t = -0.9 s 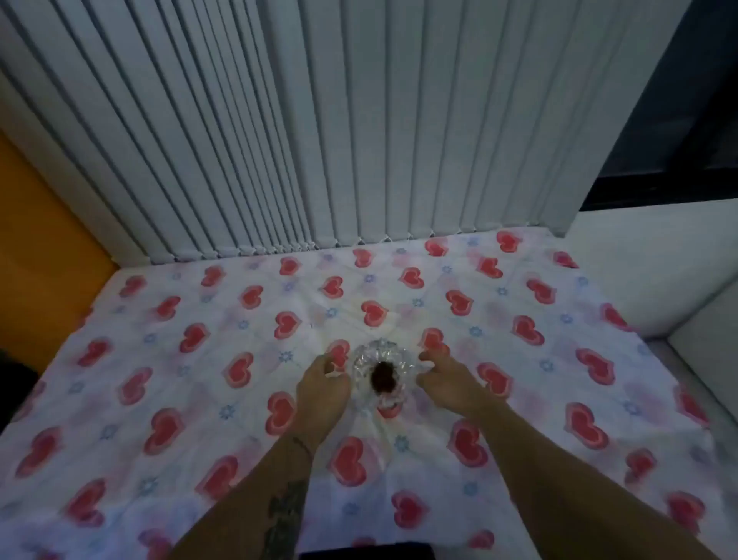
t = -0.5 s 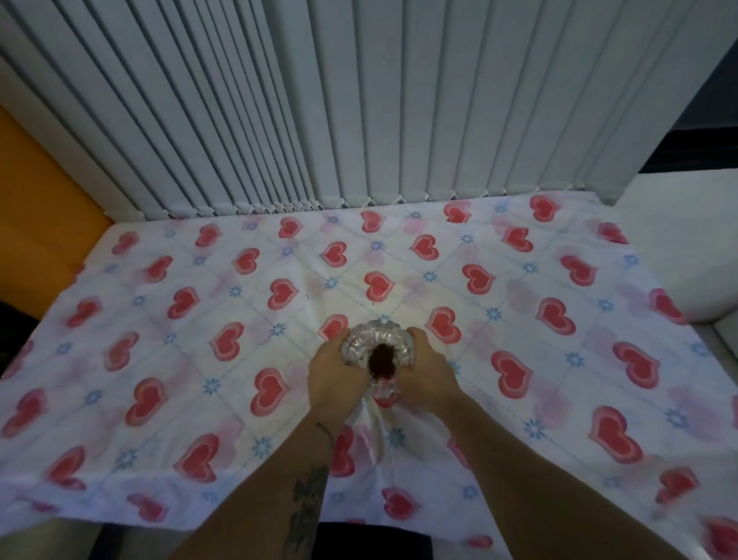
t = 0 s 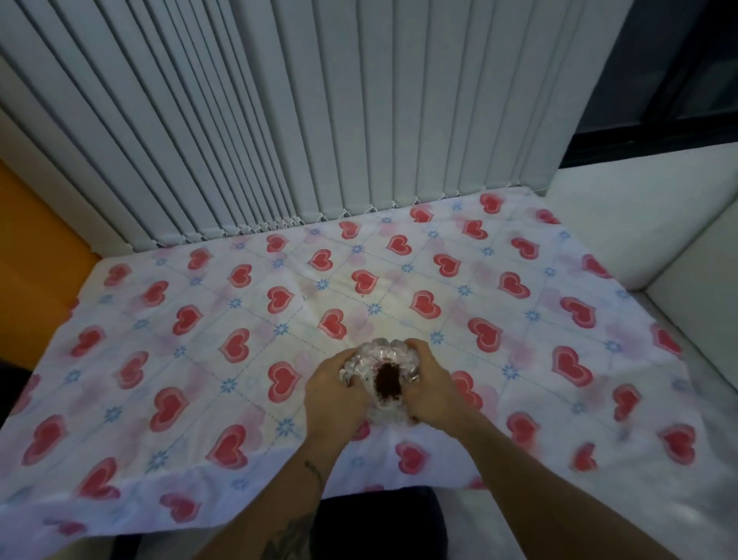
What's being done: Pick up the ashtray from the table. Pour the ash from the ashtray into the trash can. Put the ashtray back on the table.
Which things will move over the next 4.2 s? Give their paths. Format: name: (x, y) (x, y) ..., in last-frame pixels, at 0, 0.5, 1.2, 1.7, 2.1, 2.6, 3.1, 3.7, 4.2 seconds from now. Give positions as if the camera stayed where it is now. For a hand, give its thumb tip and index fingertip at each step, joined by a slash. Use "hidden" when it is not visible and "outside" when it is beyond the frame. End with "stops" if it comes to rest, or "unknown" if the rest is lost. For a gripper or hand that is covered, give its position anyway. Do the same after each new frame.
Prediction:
clear glass ashtray: (384, 375) outside (361, 555) (372, 536) (376, 531) (365, 521) (373, 528) (371, 526) (368, 536)
left hand: (356, 377)/(359, 351) (301, 559)/(317, 525) (343, 538)/(349, 519) (332, 518)/(337, 498) (329, 524)/(324, 492) (328, 526)/(323, 492) (359, 520)/(357, 488) (355, 524)/(366, 501) (355, 525)/(364, 502)
right hand: (397, 381)/(398, 348) outside/(360, 526) outside/(379, 523) outside/(376, 532) (384, 541)/(390, 525) (378, 543)/(373, 512) (391, 539)/(387, 518) (385, 541)/(375, 517) (376, 547)/(375, 519)

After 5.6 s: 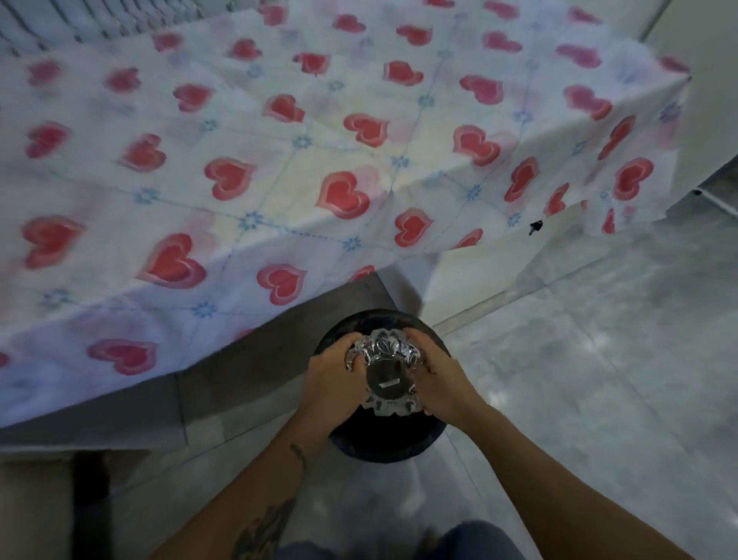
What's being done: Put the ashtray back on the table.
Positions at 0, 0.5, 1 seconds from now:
clear glass ashtray: (386, 372) (394, 218) (389, 108)
left hand: (357, 352)/(362, 337) (336, 180)/(345, 162) (366, 117)/(365, 107)
right hand: (405, 361)/(395, 344) (452, 189)/(422, 160) (418, 108)/(406, 87)

